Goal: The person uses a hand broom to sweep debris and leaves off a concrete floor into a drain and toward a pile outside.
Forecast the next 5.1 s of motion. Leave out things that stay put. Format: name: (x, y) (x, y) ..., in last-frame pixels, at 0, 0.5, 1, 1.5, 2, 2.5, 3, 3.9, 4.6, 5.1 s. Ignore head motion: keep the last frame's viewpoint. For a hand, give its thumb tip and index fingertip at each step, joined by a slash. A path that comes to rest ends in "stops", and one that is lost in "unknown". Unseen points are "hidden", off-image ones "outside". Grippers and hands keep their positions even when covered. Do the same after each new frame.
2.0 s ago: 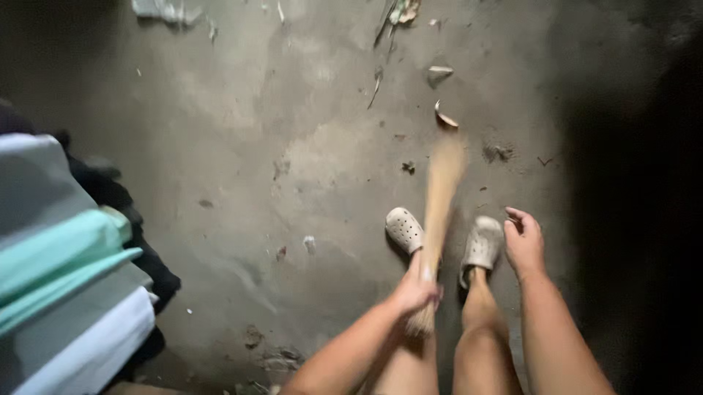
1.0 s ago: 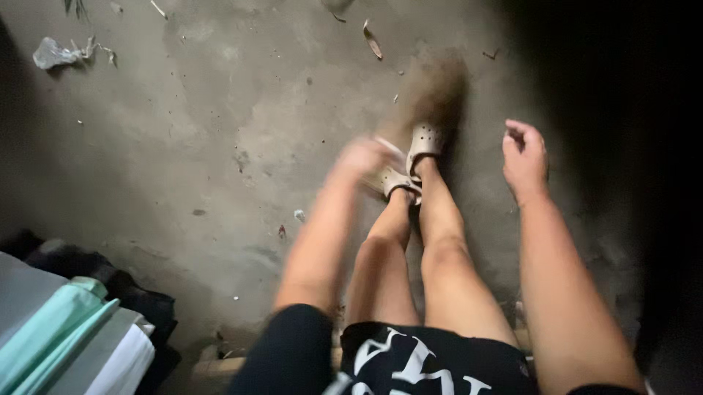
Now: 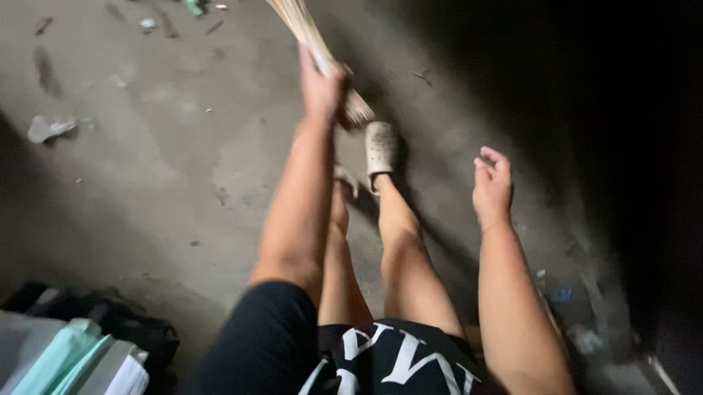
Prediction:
stick hand broom: (313, 46) (302, 53) (257, 97) (159, 104) (119, 41) (163, 147) (27, 107) (32, 138) outside outside
left hand: (339, 69)/(306, 36) (293, 99)/(295, 85) (252, 136)/(255, 135) (203, 172)/(178, 146) outside (165, 114)/(165, 109) (66, 118)/(75, 118) (28, 102)/(46, 107) outside outside
right hand: (481, 165)/(485, 155) (447, 114)/(451, 104) (368, 99)/(368, 84) outside outside outside outside outside outside outside

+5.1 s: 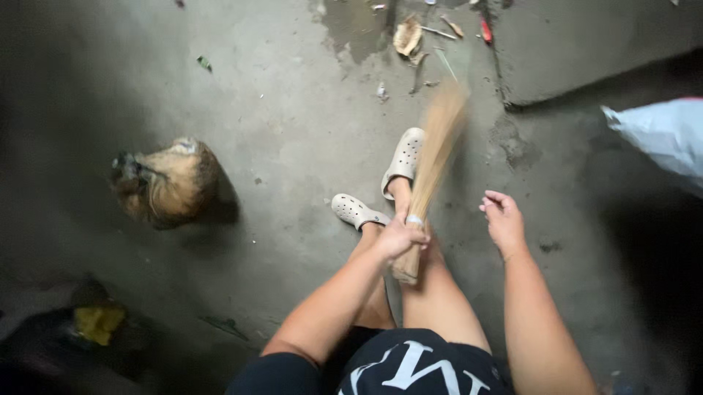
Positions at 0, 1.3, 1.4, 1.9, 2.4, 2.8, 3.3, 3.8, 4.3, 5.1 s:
stick hand broom: (431, 176) outside (429, 14) outside outside outside outside hidden hidden hidden
left hand: (427, 236)/(413, 202) (387, 74)/(382, 21) (378, 70)/(379, 43) outside outside outside (450, 153)/(413, 4) outside outside unknown
right hand: (489, 199)/(488, 191) (444, 160)/(444, 153) (441, 151)/(441, 147) (441, 146)/(442, 142) (435, 142)/(436, 139) (439, 116)/(443, 107) outside unknown

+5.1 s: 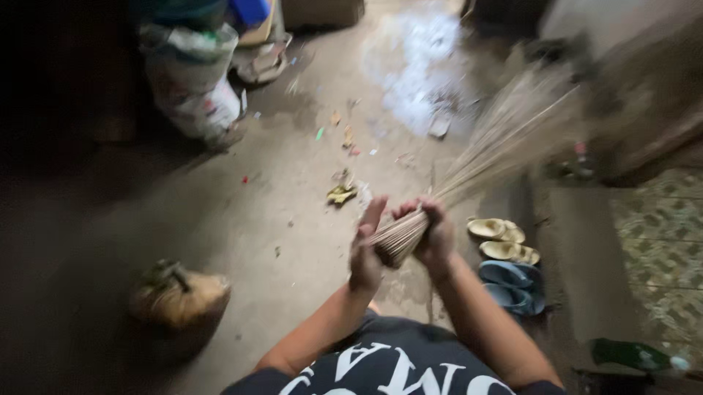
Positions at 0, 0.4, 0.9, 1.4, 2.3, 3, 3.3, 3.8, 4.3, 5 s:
stick hand broom: (467, 181) (414, 185) (391, 139) (382, 153) (388, 212) (363, 176) (357, 165) (322, 195) (262, 203) (246, 179)
left hand: (362, 227)/(377, 201) (416, 210)/(417, 191) (393, 156)/(397, 144) (385, 179)/(381, 179) (415, 193)/(419, 194) (393, 169)/(394, 172) (372, 173)/(363, 176) (357, 186)/(357, 189) (289, 203)/(288, 204) (272, 185)/(271, 186)
right hand: (423, 202)/(417, 205) (417, 218)/(418, 193) (405, 172)/(396, 157) (384, 169)/(373, 169) (448, 178)/(445, 183) (424, 165)/(422, 168) (413, 164)/(412, 166) (362, 172)/(361, 175) (361, 148)/(362, 150) (356, 121)/(356, 123)

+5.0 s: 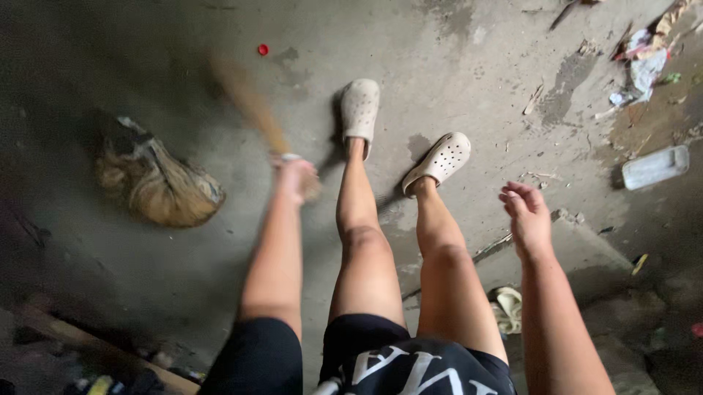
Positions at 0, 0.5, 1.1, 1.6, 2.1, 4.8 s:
stick hand broom: (264, 121) (460, 58) outside (570, 63) (510, 146) (669, 166)
left hand: (306, 159)/(303, 164) (434, 122)/(424, 81) outside (546, 99)/(537, 108) (457, 146)/(460, 139) (637, 164)/(631, 156)
right hand: (514, 196)/(512, 187) (445, 168)/(446, 162) (437, 205)/(438, 199) (432, 221)/(432, 214) (458, 270)/(460, 264) (576, 276)/(578, 271)

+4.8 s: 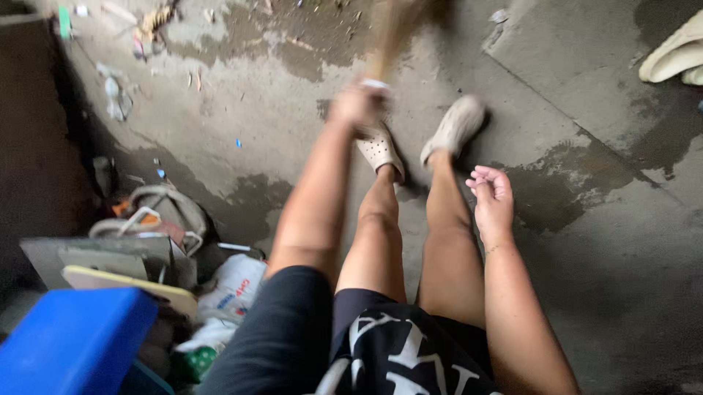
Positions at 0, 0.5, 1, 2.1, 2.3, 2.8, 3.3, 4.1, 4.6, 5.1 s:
stick hand broom: (387, 49) (397, 78) (398, 67) outside outside outside outside outside outside outside
left hand: (380, 102)/(377, 98) (367, 132)/(365, 120) (375, 129)/(365, 106) (468, 29)/(444, 11) (569, 40)/(553, 25) outside outside outside outside outside
right hand: (479, 179)/(477, 171) (510, 135)/(507, 128) (531, 109)/(526, 101) (569, 114)/(565, 107) (588, 103)/(586, 97) (617, 87)/(612, 83) (610, 40)/(602, 38) outside (604, 33)/(601, 29) (612, 30)/(615, 22)

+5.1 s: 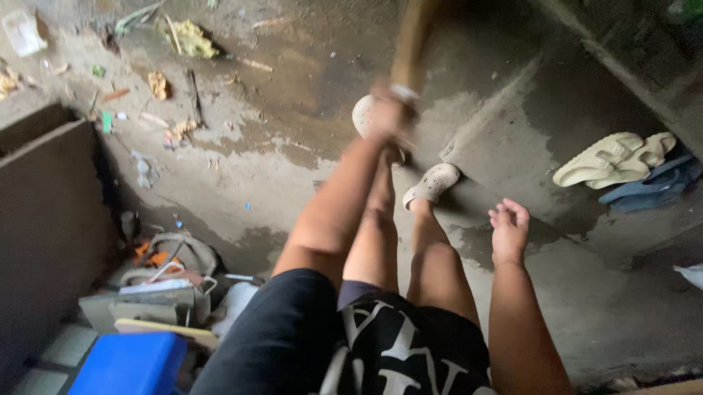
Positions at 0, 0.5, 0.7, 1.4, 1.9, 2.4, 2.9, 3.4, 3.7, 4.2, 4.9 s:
stick hand broom: (410, 55) (340, 50) (230, 67) (225, 6) outside outside (190, 90) (288, 103) (57, 14) (300, 136) (277, 55)
left hand: (413, 113)/(400, 97) (340, 101)/(332, 83) (271, 86)/(251, 72) (275, 47)/(262, 37) outside outside (250, 96)/(227, 109) (260, 58)/(267, 42) outside (273, 88)/(279, 85) outside
right hand: (502, 210)/(505, 203) (490, 184)/(490, 175) (489, 174)/(489, 166) (486, 77)/(486, 70) outside outside outside outside outside outside outside

